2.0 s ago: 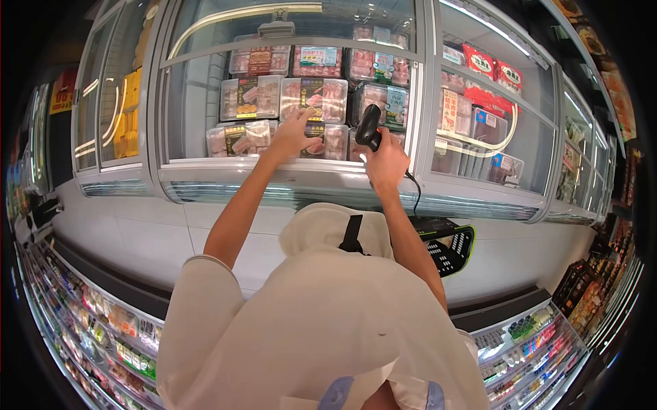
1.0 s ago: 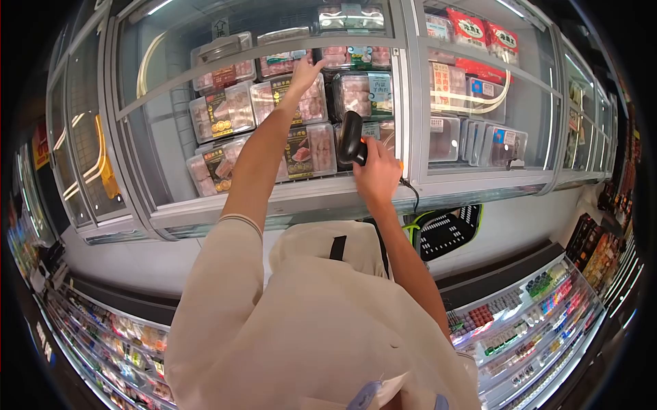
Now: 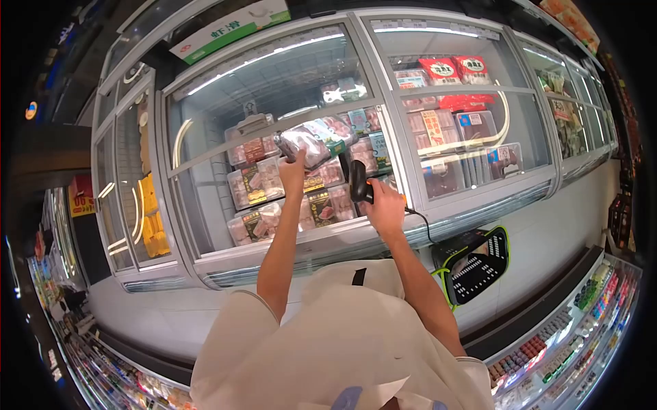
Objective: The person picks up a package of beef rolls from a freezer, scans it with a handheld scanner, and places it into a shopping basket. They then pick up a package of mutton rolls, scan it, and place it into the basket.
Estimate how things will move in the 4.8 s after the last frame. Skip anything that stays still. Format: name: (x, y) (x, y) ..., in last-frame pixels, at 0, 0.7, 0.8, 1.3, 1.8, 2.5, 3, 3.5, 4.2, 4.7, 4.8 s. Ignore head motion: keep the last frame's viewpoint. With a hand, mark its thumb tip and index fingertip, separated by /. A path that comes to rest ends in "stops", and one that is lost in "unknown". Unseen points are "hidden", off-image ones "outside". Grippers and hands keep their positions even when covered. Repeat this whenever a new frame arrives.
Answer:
black handheld barcode scanner: (358, 181) (487, 214) (512, 225) (529, 292) (525, 293) (516, 289) (515, 295) (521, 304) (511, 301) stops
tray of beef rolls with green and white label: (316, 140) (348, 267) (374, 270) (417, 332) (425, 328) (410, 320) (407, 323) (414, 315) (391, 317) stops
left hand: (303, 150)/(300, 158) (297, 270)/(294, 250) (310, 284)/(302, 259) (339, 345)/(305, 289) (354, 322)/(315, 282) (344, 320)/(303, 271) (341, 323)/(300, 272) (356, 320)/(317, 267) (337, 319)/(293, 265) (304, 307)/(289, 255) (304, 309)/(289, 261)
right hand: (367, 204)/(371, 183) (467, 230)/(474, 208) (491, 245)/(498, 219) (493, 305)/(516, 262) (487, 304)/(512, 267) (476, 298)/(501, 267) (474, 303)/(501, 272) (480, 310)/(507, 278) (467, 308)/(495, 275) stops

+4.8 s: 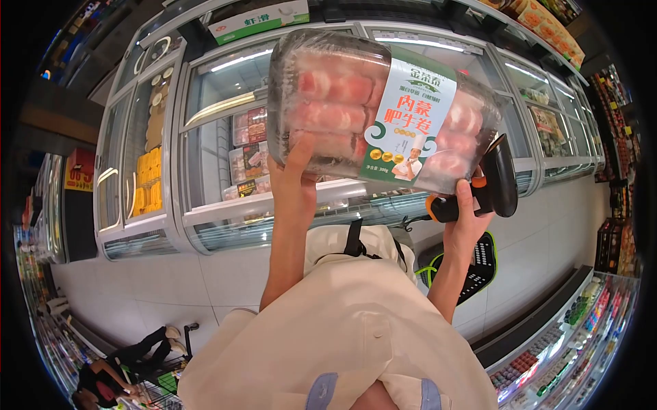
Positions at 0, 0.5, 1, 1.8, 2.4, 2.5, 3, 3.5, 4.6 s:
black handheld barcode scanner: (499, 178) (501, 181) (490, 176) (475, 172) (471, 189) (462, 189) (452, 205) (401, 218) (388, 230)
tray of beef rolls with green and white label: (384, 113) (388, 114) (373, 130) (363, 136) (292, 150) (297, 147) (302, 161) (303, 174) (298, 184)
left hand: (306, 140)/(298, 119) (310, 140)/(300, 125) (277, 124)/(288, 119) (287, 111)/(291, 109) (342, 140)/(398, 143) (344, 136)/(405, 139) (366, 130)/(416, 134) (383, 158)/(414, 147) (366, 161)/(406, 151)
right hand: (460, 182)/(478, 161) (462, 184)/(479, 164) (451, 185)/(470, 168) (435, 182)/(459, 167) (439, 205)/(435, 163) (429, 206)/(431, 170) (413, 218)/(409, 192) (389, 252)/(403, 230) (391, 256)/(409, 222)

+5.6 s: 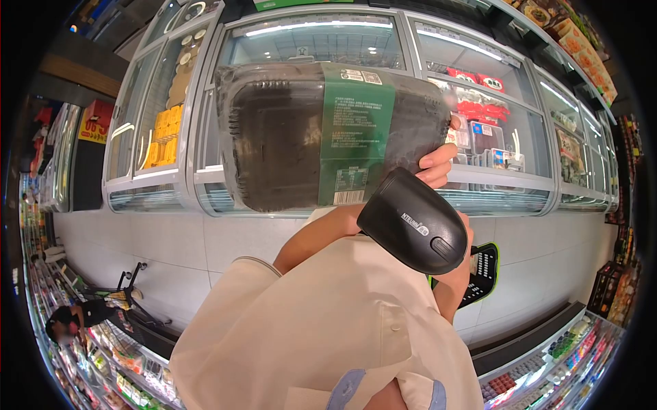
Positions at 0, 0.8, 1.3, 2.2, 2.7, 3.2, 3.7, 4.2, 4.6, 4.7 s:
black handheld barcode scanner: (413, 221) (401, 231) (394, 232) (513, 220) (496, 219) (497, 218) (497, 218) (497, 218) (534, 226) (542, 221)
tray of beef rolls with green and white label: (335, 137) (325, 132) (318, 128) (441, 101) (438, 111) (441, 110) (437, 105) (442, 118) (450, 128) (456, 139)
left hand: (421, 125)/(464, 125) (395, 112)/(454, 118) (390, 110)/(437, 109) (371, 79)/(376, 81) (380, 81)/(378, 80) (379, 81)/(384, 81) (370, 83)/(384, 83) (375, 85)/(387, 87) (384, 91)/(395, 97) (390, 98)/(402, 106)
right hand: (411, 240)/(425, 215) (404, 253)/(414, 233) (394, 257)/(403, 230) (488, 216)/(489, 218) (470, 221)/(477, 216) (472, 218)/(477, 215) (472, 217)/(474, 218) (473, 215)/(475, 217) (521, 212)/(516, 217) (534, 210)/(529, 205)

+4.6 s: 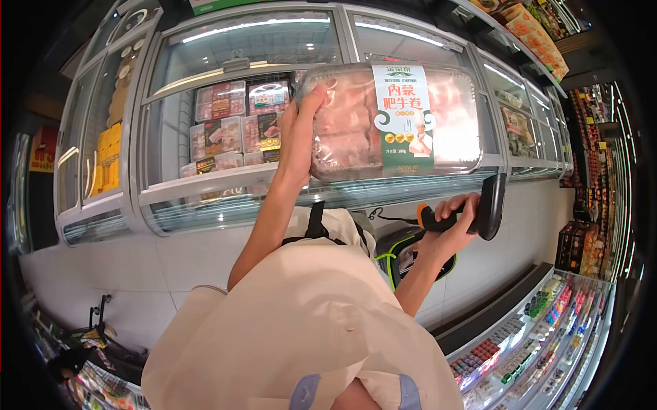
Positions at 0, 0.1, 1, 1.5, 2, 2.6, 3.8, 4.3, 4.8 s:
tray of beef rolls with green and white label: (390, 121) (397, 131) (408, 143) (406, 150) (406, 151) (422, 155) (427, 149) (433, 142) (431, 140)
left hand: (318, 90)/(331, 95) (326, 97)/(339, 103) (340, 99)/(356, 94) (349, 112)/(356, 99) (351, 112)/(351, 92) (364, 116)/(383, 88) (382, 133)/(368, 81) (386, 148)/(376, 106) (371, 142)/(371, 103)
right hand: (472, 196)/(467, 201) (486, 192)/(479, 187) (473, 194)/(475, 183) (468, 197)/(476, 185) (467, 198)/(471, 188) (475, 196)/(463, 179) (486, 208)/(483, 194) (484, 203)/(478, 192) (477, 200)/(484, 195)

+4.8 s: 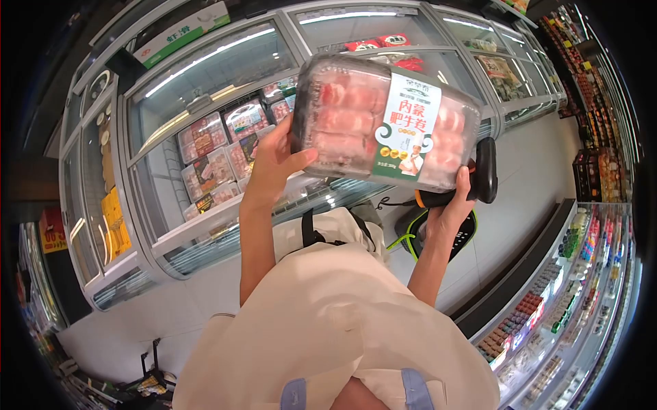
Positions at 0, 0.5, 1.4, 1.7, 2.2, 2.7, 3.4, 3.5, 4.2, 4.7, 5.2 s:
black handheld barcode scanner: (485, 172) (476, 162) (468, 155) (484, 168) (533, 222) (528, 262) (517, 268) (519, 270) (528, 250) stops
tray of beef rolls with green and white label: (388, 123) (366, 124) (370, 122) (405, 133) (512, 172) (529, 216) (516, 216) (516, 219) (523, 201) stops
left hand: (319, 151)/(312, 109) (304, 127)/(294, 108) (309, 118)/(291, 89) (359, 130)/(323, 94) (506, 153)/(485, 117) (537, 190)/(531, 172) (519, 184)/(507, 164) (520, 188)/(507, 169) (524, 173)/(512, 158) (522, 173)/(507, 155) (529, 179)/(518, 165)
right hand: (461, 168)/(470, 160) (439, 159)/(456, 149) (432, 162)/(444, 152) (454, 173)/(465, 161) (522, 214)/(523, 213) (523, 252)/(522, 257) (514, 256)/(510, 262) (516, 257)/(511, 263) (525, 239)/(521, 246) stops

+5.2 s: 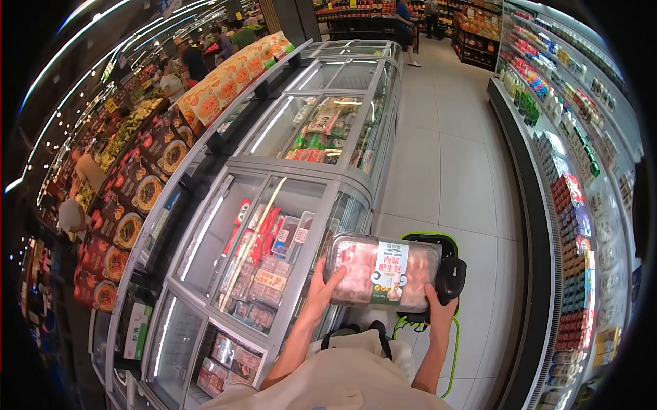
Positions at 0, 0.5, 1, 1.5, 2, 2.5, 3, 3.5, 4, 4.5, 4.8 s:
black handheld barcode scanner: (450, 280) (450, 283) (449, 282) (448, 282) (447, 280) (448, 278) (448, 275) (437, 264) (365, 249) (227, 355) outside
tray of beef rolls with green and white label: (383, 273) (383, 276) (383, 276) (381, 275) (380, 274) (380, 273) (380, 270) (368, 268) (293, 286) (205, 355) (165, 383)
left hand: (343, 268)/(336, 257) (343, 271)/(333, 260) (343, 271)/(334, 259) (341, 272)/(329, 261) (339, 271)/(332, 261) (339, 267)/(333, 258) (339, 265)/(333, 255) (323, 271)/(321, 263) (249, 309)/(251, 302) (168, 352)/(179, 340) (145, 351)/(153, 332)
right hand: (428, 286)/(442, 281) (428, 289)/(441, 285) (428, 290)/(442, 284) (427, 289)/(440, 282) (426, 288)/(438, 284) (426, 285)/(439, 282) (427, 282)/(439, 279) (415, 276)/(433, 264) (338, 280)/(355, 252) (218, 383)/(218, 355) outside/(167, 405)

